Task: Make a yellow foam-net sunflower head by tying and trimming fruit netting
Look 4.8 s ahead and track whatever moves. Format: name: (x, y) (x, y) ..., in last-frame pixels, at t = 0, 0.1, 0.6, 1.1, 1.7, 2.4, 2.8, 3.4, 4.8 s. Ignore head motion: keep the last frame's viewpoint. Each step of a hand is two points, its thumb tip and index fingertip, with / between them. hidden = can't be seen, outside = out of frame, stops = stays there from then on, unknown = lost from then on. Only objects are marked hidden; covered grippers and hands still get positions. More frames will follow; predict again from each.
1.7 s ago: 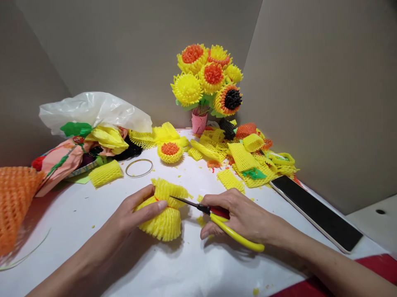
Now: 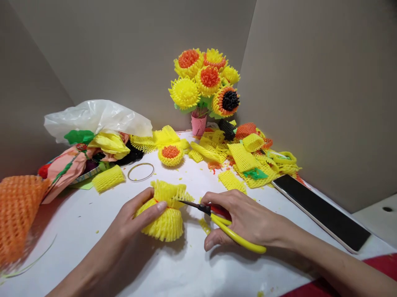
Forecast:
tied yellow foam-net flower head: (164, 213) (164, 213) (163, 211) (165, 212) (167, 217) (168, 218) (161, 225) (145, 218) (166, 214)
yellow and red handled scissors: (216, 214) (217, 216) (218, 216) (215, 217) (217, 219) (220, 216) (221, 202) (226, 185) (217, 217)
left hand: (170, 197)/(173, 184) (170, 197)/(174, 184) (168, 193)/(167, 185) (172, 202)/(166, 195) (173, 210)/(177, 188) (175, 201)/(178, 190) (153, 204)/(164, 201) (138, 195)/(149, 211) (178, 205)/(175, 195)
right hand: (199, 252)/(208, 217) (198, 252)/(207, 216) (201, 252)/(211, 219) (197, 248)/(211, 220) (198, 240)/(213, 227) (199, 232)/(214, 227) (203, 210)/(216, 209) (210, 189)/(229, 194) (201, 255)/(205, 220)

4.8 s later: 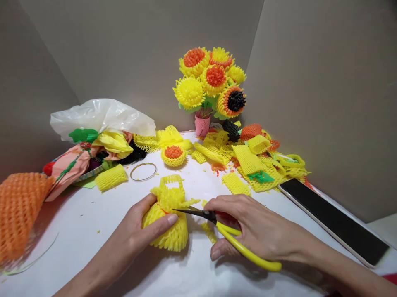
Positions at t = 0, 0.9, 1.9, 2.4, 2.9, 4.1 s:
left hand: (180, 208)/(178, 197) (178, 203)/(180, 193) (177, 211)/(182, 197) (179, 212)/(179, 208) (164, 197)/(164, 194) (176, 206)/(167, 205)
right hand: (204, 263)/(208, 224) (202, 262)/(205, 226) (202, 242)/(215, 235) (202, 239)/(217, 234) (207, 250)/(216, 225) (197, 251)/(211, 227)

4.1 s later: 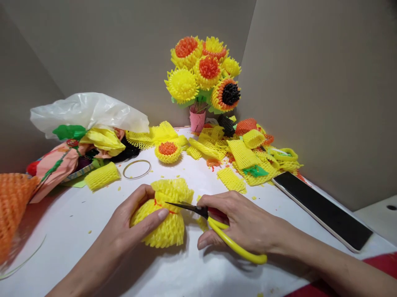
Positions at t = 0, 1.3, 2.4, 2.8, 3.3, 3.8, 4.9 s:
tied yellow foam-net flower head: (163, 214) (161, 216) (163, 214) (162, 213) (164, 215) (164, 217) (160, 204)
yellow and red handled scissors: (213, 218) (214, 211) (213, 217) (212, 218) (213, 219) (214, 221) (219, 203)
left hand: (169, 203)/(160, 203) (169, 201)/(165, 195) (170, 202)/(164, 188) (170, 205)/(160, 189) (174, 206)/(164, 192) (176, 206)/(165, 193) (163, 202)/(156, 179)
right hand: (191, 247)/(205, 223) (196, 230)/(206, 220) (194, 256)/(201, 214) (193, 256)/(199, 215) (193, 241)/(212, 226) (195, 234)/(216, 228) (196, 222)/(206, 206)

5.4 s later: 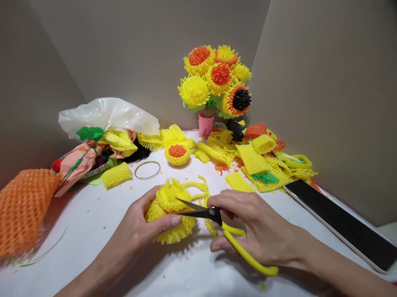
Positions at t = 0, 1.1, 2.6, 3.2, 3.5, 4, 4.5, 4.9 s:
tied yellow foam-net flower head: (172, 212) (177, 219) (142, 190) (177, 200) (183, 200) (179, 199) (183, 210) (184, 215)
yellow and red handled scissors: (225, 221) (222, 225) (232, 185) (234, 187) (244, 190) (239, 202) (238, 218) (239, 223)
yellow foam-net loop offcut: (196, 190) (196, 190) (198, 170) stops
left hand: (183, 209)/(176, 190) (193, 214)/(186, 203) (133, 176)/(143, 167) (171, 206)/(178, 181) (188, 201)/(184, 179) (187, 199)/(184, 183) (185, 201)/(194, 192) (187, 205)/(194, 195)
right hand: (207, 250)/(206, 212) (208, 230)/(221, 233) (230, 187)/(223, 182) (229, 194)/(222, 182) (237, 204)/(228, 183) (234, 222)/(224, 196) (234, 249)/(220, 212) (237, 255)/(222, 217)

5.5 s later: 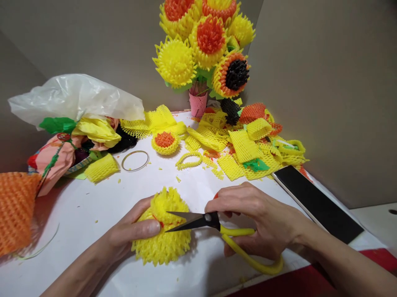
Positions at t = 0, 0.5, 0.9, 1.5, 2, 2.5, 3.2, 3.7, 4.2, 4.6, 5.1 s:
tied yellow foam-net flower head: (163, 227) (172, 225) (171, 219) (158, 202) (156, 203) (166, 209) (168, 207) (164, 202) (175, 217) (187, 221) (176, 221)
yellow and red handled scissors: (223, 225) (219, 224) (219, 216) (221, 205) (220, 216) (215, 218) (210, 220) (213, 217) (227, 185) (214, 200) (210, 209)
left hand: (162, 222)/(175, 196) (176, 224)/(185, 198) (179, 213)/(184, 194) (171, 202)/(162, 184) (169, 204)/(158, 181) (177, 210)/(171, 192) (177, 208)/(171, 190) (175, 206)/(170, 181) (176, 243)/(181, 192) (178, 229)/(184, 188) (188, 240)/(183, 188)
right hand: (220, 248)/(205, 219) (216, 243)/(201, 218) (217, 218)/(205, 213) (210, 218)/(206, 199) (210, 237)/(206, 208) (205, 233)/(202, 210) (213, 218)/(202, 213) (208, 217)/(199, 210) (212, 194)/(208, 181) (202, 218)/(198, 194) (193, 231)/(195, 206)

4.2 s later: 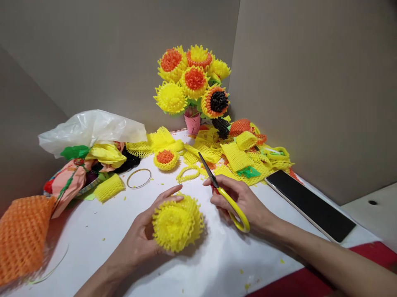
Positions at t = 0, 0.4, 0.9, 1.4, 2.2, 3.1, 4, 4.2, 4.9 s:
tied yellow foam-net flower head: (177, 223) (188, 225) (178, 225) (170, 218) (170, 212) (176, 216) (178, 215) (178, 214) (174, 208)
yellow and red handled scissors: (220, 190) (210, 204) (208, 214) (217, 215) (209, 215) (211, 215) (212, 214) (212, 212) (211, 211)
left hand: (180, 246)/(181, 201) (180, 231)/(184, 196) (189, 242)/(183, 197) (181, 228)/(170, 193) (176, 216)/(167, 193) (184, 218)/(173, 196) (186, 217)/(174, 197) (185, 218)/(176, 196) (179, 215)/(168, 190)
right hand: (207, 199)/(204, 189) (200, 219)/(197, 201) (194, 234)/(195, 212) (206, 239)/(202, 209) (205, 225)/(202, 209) (216, 217)/(210, 215) (218, 219)/(213, 218) (211, 216)/(211, 215) (205, 224)/(208, 209)

